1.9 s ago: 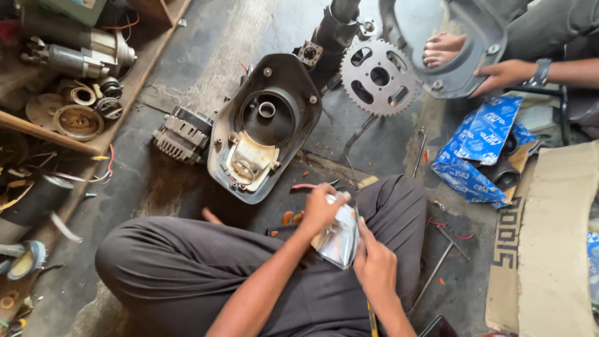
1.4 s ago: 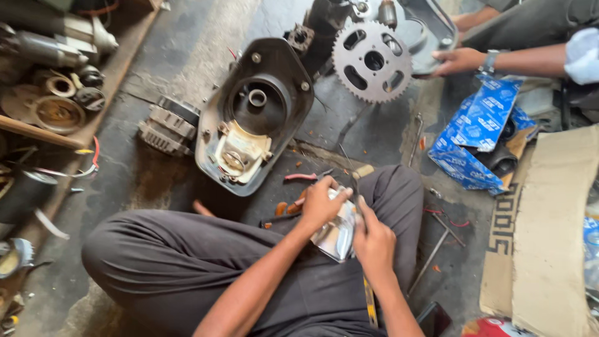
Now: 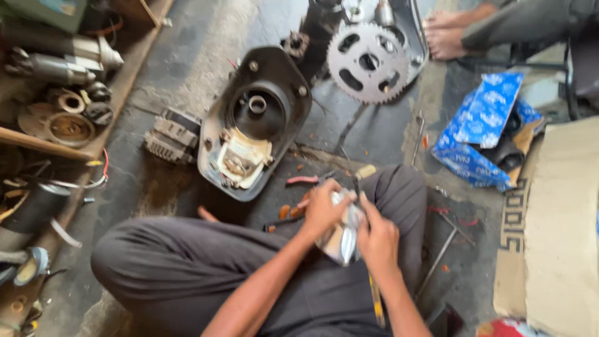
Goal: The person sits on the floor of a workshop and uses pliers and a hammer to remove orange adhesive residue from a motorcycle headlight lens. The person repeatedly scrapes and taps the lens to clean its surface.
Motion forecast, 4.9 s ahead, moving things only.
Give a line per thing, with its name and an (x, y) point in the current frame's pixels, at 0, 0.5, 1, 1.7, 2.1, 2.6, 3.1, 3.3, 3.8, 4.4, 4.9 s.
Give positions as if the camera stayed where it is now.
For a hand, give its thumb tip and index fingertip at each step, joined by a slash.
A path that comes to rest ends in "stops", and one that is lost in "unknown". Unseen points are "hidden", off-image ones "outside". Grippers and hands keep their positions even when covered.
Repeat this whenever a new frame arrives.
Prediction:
chrome headlight lens unit: (341, 230) (333, 229) (332, 226) (330, 224) (328, 224) (326, 224) (325, 223) (326, 225) (326, 223) (325, 224) (327, 228)
yellow and grey hacksaw blade: (369, 251) (363, 253) (359, 235) (370, 232) (360, 239) (388, 247) (361, 260) (355, 259) (355, 273) (351, 265) (352, 249)
left hand: (346, 194)/(334, 191) (342, 192)/(330, 195) (342, 189)/(329, 192) (337, 186)/(326, 189) (319, 178)/(324, 186) (311, 174)/(323, 187) (334, 185)/(323, 189) stops
right hand: (361, 221)/(360, 200) (355, 217)/(356, 197) (355, 213)/(356, 191) (363, 211)/(366, 199) (351, 218)/(355, 201) (375, 217)/(377, 201) (352, 223)/(357, 204) (348, 220)/(353, 200) (350, 228)/(353, 210) (348, 223)/(347, 204) (347, 219)/(345, 201)

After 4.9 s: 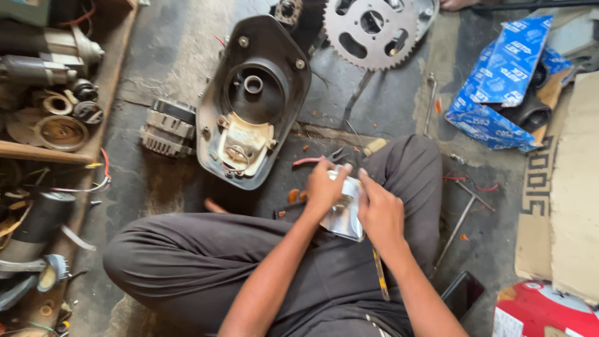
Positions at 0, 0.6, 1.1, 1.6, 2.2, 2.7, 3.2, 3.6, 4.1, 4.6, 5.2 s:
yellow and grey hacksaw blade: (373, 229) (372, 240) (368, 225) (369, 237) (368, 229) (371, 232) (366, 235) (370, 233) (371, 230) (369, 252) (370, 221)

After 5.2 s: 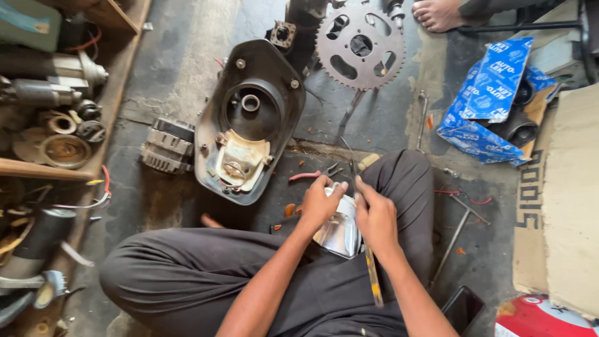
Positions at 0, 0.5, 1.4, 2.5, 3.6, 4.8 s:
yellow and grey hacksaw blade: (366, 232) (372, 249) (368, 257) (362, 245) (374, 241) (370, 246)
left hand: (346, 185)/(333, 189) (335, 180)/(322, 180) (339, 183)/(326, 185) (332, 178)/(321, 182) (330, 181)/(318, 186) (336, 184)/(325, 187)
right hand: (362, 203)/(360, 186) (359, 212)/(359, 195) (358, 218)/(353, 196) (349, 204)/(344, 183) (356, 198)/(352, 183) (354, 204)/(352, 185)

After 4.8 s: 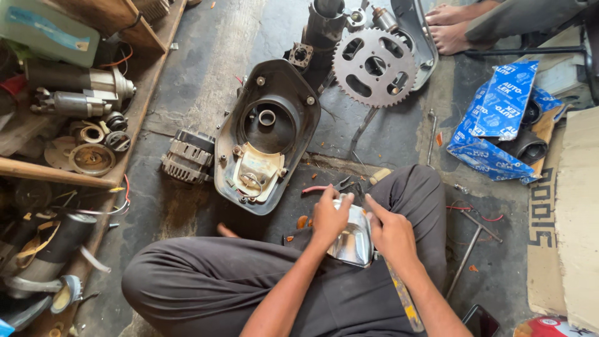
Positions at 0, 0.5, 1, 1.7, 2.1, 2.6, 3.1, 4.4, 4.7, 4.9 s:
yellow and grey hacksaw blade: (387, 258) (386, 265) (385, 268) (389, 266) (383, 260) (388, 270) (384, 267) (389, 276) (385, 277) (380, 252)
right hand: (371, 216)/(368, 196) (371, 226)/(368, 205) (374, 223)/(370, 200) (375, 218)/(375, 199) (372, 218)/(372, 200) (374, 222)/(378, 202) (368, 232)/(369, 214) (372, 232)/(367, 210) stops

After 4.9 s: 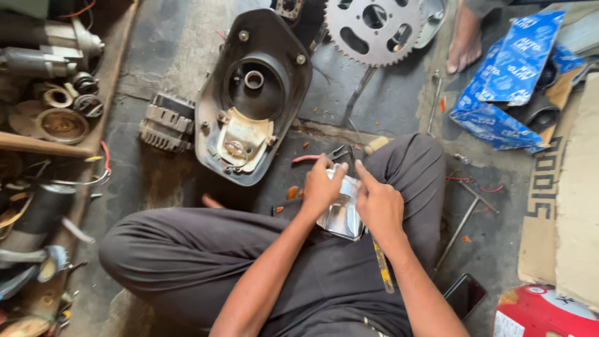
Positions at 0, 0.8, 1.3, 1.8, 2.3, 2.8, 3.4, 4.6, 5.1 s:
chrome headlight lens unit: (342, 206) (335, 201) (337, 202) (337, 203) (337, 202) (335, 203) (333, 202) (343, 209) (332, 195)
yellow and grey hacksaw blade: (370, 221) (372, 245) (381, 247) (390, 244) (375, 251) (372, 251) (367, 248) (400, 242) (394, 250)
left hand: (341, 166)/(328, 163) (330, 162)/(322, 162) (330, 162)/(321, 168) (333, 162)/(323, 168) (332, 162)/(322, 170) (334, 163)/(325, 169) (329, 165)/(322, 164) (343, 167)/(337, 170) (343, 166)/(343, 160)
right hand: (363, 197)/(358, 173) (362, 207)/(357, 186) (363, 206)/(361, 186) (375, 203)/(383, 178) (362, 208)/(366, 186) (361, 208)/(362, 190) (357, 207)/(360, 187) (375, 208)/(374, 188) (375, 204)/(377, 179)

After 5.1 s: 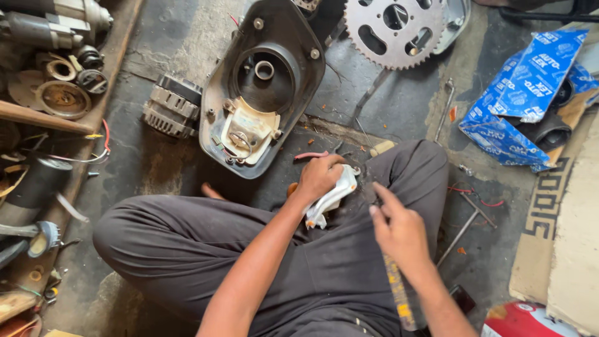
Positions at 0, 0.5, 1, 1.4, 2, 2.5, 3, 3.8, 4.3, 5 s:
chrome headlight lens unit: (332, 194) (332, 193) (329, 190) (329, 190) (328, 193) (328, 192) (330, 195) (328, 205) (325, 196) (326, 204)
yellow and grey hacksaw blade: (390, 255) (379, 245) (376, 252) (371, 251) (367, 246) (369, 249) (363, 259) (361, 245) (360, 257) (364, 255)
left hand: (345, 166)/(346, 160) (341, 160)/(341, 160) (338, 158)/(336, 162) (339, 159)/(336, 165) (334, 158)/(334, 165) (333, 157)/(333, 163) (336, 161)/(332, 167) (337, 166)/(332, 170) (332, 161)/(329, 167) (333, 167)/(330, 173)
right hand: (375, 207)/(379, 182) (363, 200)/(363, 180) (360, 202)/(361, 182) (358, 202)/(356, 182) (360, 200)/(361, 181) (358, 207)/(358, 187) (354, 204)/(354, 182) (353, 209)/(352, 188) stops

